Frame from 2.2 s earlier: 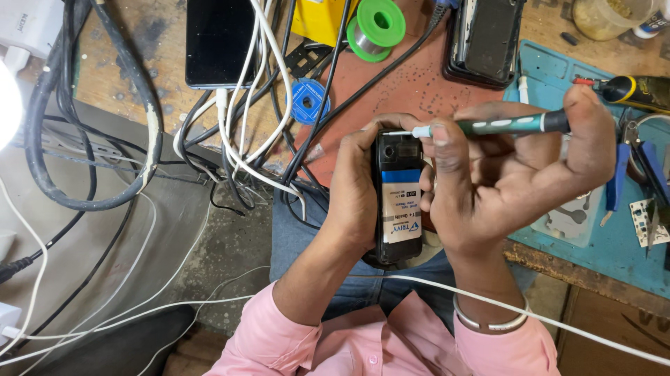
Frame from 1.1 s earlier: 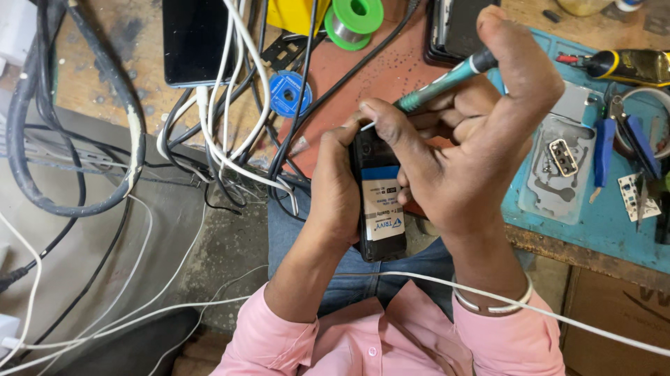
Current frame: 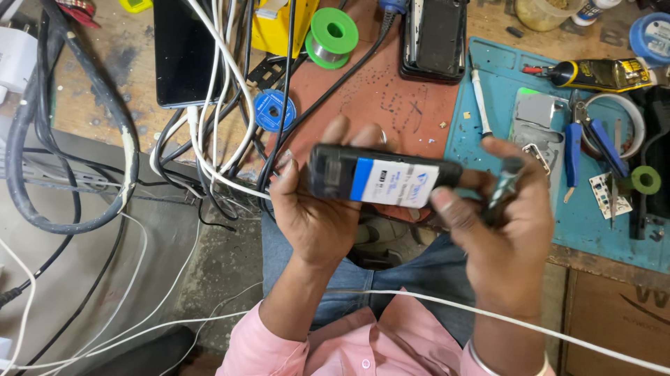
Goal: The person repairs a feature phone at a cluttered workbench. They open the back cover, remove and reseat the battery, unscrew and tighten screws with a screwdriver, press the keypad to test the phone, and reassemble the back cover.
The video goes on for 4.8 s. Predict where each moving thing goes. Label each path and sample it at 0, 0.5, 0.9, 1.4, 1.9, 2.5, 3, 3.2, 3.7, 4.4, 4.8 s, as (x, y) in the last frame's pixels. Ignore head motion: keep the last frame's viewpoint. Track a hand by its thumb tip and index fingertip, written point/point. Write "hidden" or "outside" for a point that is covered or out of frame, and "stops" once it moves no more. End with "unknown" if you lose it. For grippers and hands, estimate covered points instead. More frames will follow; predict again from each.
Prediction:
black feature phone: (383, 179) (365, 181) (373, 193) (382, 194) (388, 196) (388, 196) (385, 196) stops
green precision screwdriver: (501, 195) (551, 10) (470, 7) (473, 42) (426, 133) (446, 125) (512, 101) (490, 109) (481, 114) (462, 122) (444, 100)
left hand: (292, 167)/(348, 132) (332, 136)/(369, 110) (329, 139)/(371, 133) (339, 141)/(390, 117) (346, 143)/(389, 106) (345, 142)/(394, 106) (345, 145)/(397, 135) (344, 144)/(396, 132) (346, 144)/(396, 135) (342, 139)/(391, 133) (342, 138)/(390, 135)
right hand: (433, 200)/(479, 149) (489, 37)/outside (468, 34)/(478, 12) (447, 57)/outside (406, 137)/(436, 55) (415, 123)/(449, 67) (480, 137)/(559, 97) (471, 139)/(563, 103) (455, 139)/(569, 103) (420, 135)/(528, 96) (410, 133)/(508, 76)

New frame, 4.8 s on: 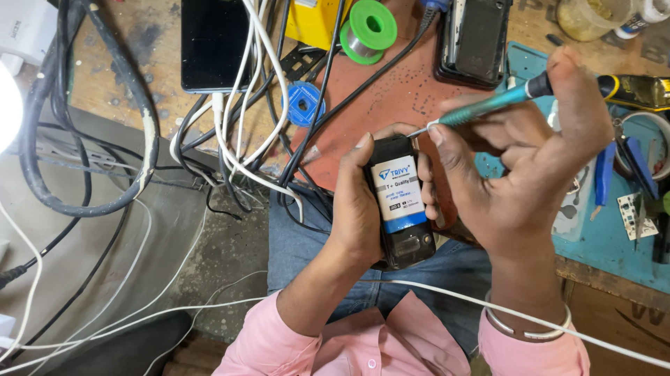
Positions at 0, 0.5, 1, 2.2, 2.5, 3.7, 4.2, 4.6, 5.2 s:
black feature phone: (400, 202) (399, 204) (398, 206) (394, 204) (396, 205) (403, 207) (408, 210) stops
green precision screwdriver: (482, 108) (465, 108) (466, 102) (506, 39) (497, 33) (432, 154) (529, 112) (512, 156) (498, 156)
black phone back cover: (479, 37) (479, 37) (479, 37) (484, 19) (485, 15) (490, 23) stops
left hand: (364, 136)/(415, 137) (364, 136)/(413, 139) (363, 136)/(414, 139) (359, 144)/(403, 134) (361, 144)/(405, 135) (373, 143)/(426, 160) (382, 139)/(440, 133) (385, 142)/(440, 149) (385, 143)/(433, 146)
right hand: (439, 138)/(558, 89) (423, 128)/(513, 66) (425, 127)/(532, 56) (491, 52)/outside (489, 50)/outside (431, 162)/(449, 47) (514, 134)/(554, 90) (492, 175)/(607, 162) (477, 176)/(596, 165)

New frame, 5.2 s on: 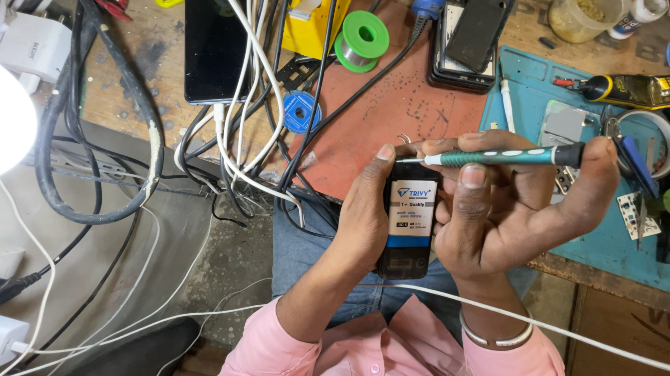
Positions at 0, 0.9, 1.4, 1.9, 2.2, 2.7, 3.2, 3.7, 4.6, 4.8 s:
black feature phone: (409, 218) (402, 211) (400, 214) (399, 214) (395, 214) (394, 215) (394, 215) (392, 214) (359, 139) (367, 132)
green precision screwdriver: (492, 158) (478, 134) (471, 124) (468, 126) (454, 124) (448, 129) (454, 132) (465, 105) (433, 80) (433, 80)
black phone back cover: (478, 29) (478, 29) (478, 29) (478, 29) (478, 29) (478, 29) (478, 29) (478, 29) (557, 51) (446, 116)
left hand: (383, 148)/(431, 150) (365, 153)/(425, 131) (365, 156)/(421, 134) (365, 155)/(419, 135) (363, 159)/(413, 137) (365, 159)/(410, 136) (368, 161)/(410, 138) (397, 176)/(415, 143) (383, 184)/(371, 122) (372, 156)/(373, 111)
right hand: (473, 177)/(588, 164) (459, 144)/(566, 114) (432, 143)/(542, 94) (422, 138)/(530, 84) (421, 146)/(524, 88) (422, 145)/(523, 87) (420, 143)/(516, 101) (450, 114)/(462, 100) (510, 108)/(569, 57) (432, 204)/(468, 146)

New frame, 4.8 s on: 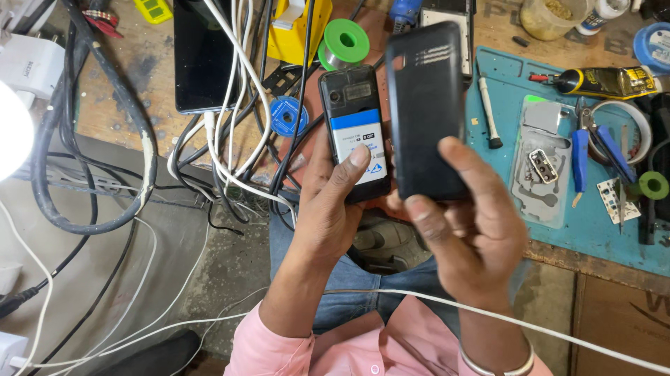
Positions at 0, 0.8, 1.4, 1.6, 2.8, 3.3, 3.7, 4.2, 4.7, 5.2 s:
black feature phone: (355, 134) (361, 135) (374, 159) (382, 158) (355, 139) (274, 180) (156, 232) (133, 261) (159, 259) (168, 253)
black phone back cover: (427, 113) (394, 146) (377, 157) (384, 156) hidden hidden hidden hidden hidden hidden
left hand: (360, 156)/(360, 113) (382, 172)/(373, 123) (376, 178)/(390, 141) (381, 181)/(398, 150) (379, 174)/(347, 101) (308, 228)/(272, 144) (176, 274)/(148, 205) (156, 295)/(125, 229) (175, 291)/(153, 221) (182, 283)/(165, 217)
right hand: (420, 199)/(451, 142) (364, 220)/(438, 97) (369, 231)/(407, 95) (375, 212)/(429, 93) (471, 183)/(476, 185) (391, 265)/(397, 264) (323, 198)/(322, 184) (283, 179)/(276, 166) (259, 181)/(248, 164) (361, 140)/(354, 136)

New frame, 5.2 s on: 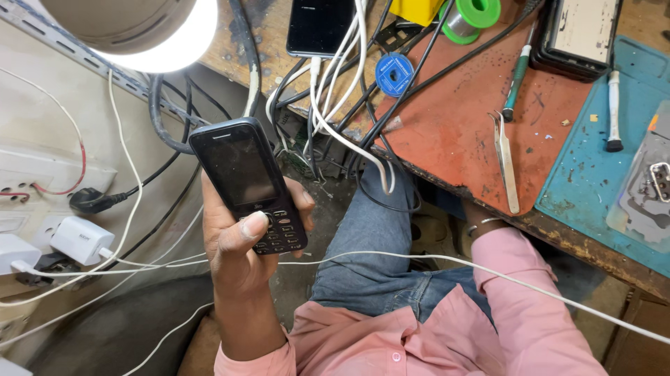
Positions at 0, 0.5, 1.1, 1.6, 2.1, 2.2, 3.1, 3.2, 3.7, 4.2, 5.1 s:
black feature phone: (249, 187) (281, 176) (265, 172) (243, 171) (238, 173) (235, 173) (209, 181) (207, 181) (226, 188) (242, 189) (336, 141)
left hand: (259, 217)/(250, 154) (291, 204)/(285, 149) (274, 201)/(265, 148) (251, 199)/(242, 149) (246, 199)/(237, 148) (242, 200)/(234, 150) (216, 207)/(209, 157) (216, 206)/(211, 158) (231, 209)/(224, 155) (250, 211)/(247, 159) (331, 144)/(327, 113)
right hand: (431, 124)/(422, 119) (490, 145)/(469, 146) (418, 179)/(412, 199) (380, 193)/(387, 182) (348, 204)/(348, 192) (332, 204)/(331, 194) (316, 164)/(311, 156) (310, 160)/(303, 151) (293, 148)/(282, 137) (319, 149)/(312, 138) (434, 263)/(434, 246)

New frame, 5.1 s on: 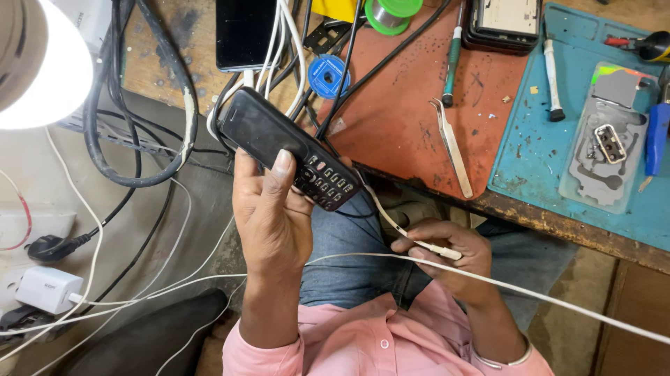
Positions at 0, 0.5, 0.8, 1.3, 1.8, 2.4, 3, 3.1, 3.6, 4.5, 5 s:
black feature phone: (289, 149) (284, 157) (290, 153) (287, 148) (279, 147) (278, 143) (256, 147) (216, 144) (178, 17) (211, 19) (218, 25)
white charging cable: (414, 239) (384, 224) (361, 205) (368, 200) (360, 199) (353, 198) (316, 220) (293, 246) (212, 159) (220, 158) (217, 114)
left hand: (282, 154)/(276, 123) (269, 157)/(271, 135) (279, 156)/(239, 113) (277, 153)/(224, 108) (271, 153)/(211, 108) (284, 153)/(198, 106) (245, 153)/(193, 108) (206, 134)/(162, 80) (205, 33)/outside (238, 26)/outside (269, 150)/(243, 120)
right hand: (415, 252)/(412, 235) (383, 239)/(381, 220) (379, 220)/(367, 189) (375, 211)/(366, 180) (366, 206)/(355, 196) (360, 203)/(352, 198) (326, 232)/(322, 210) (335, 241)/(329, 206) (412, 219)/(404, 198) (380, 229)/(372, 215) (443, 168)/(466, 157)

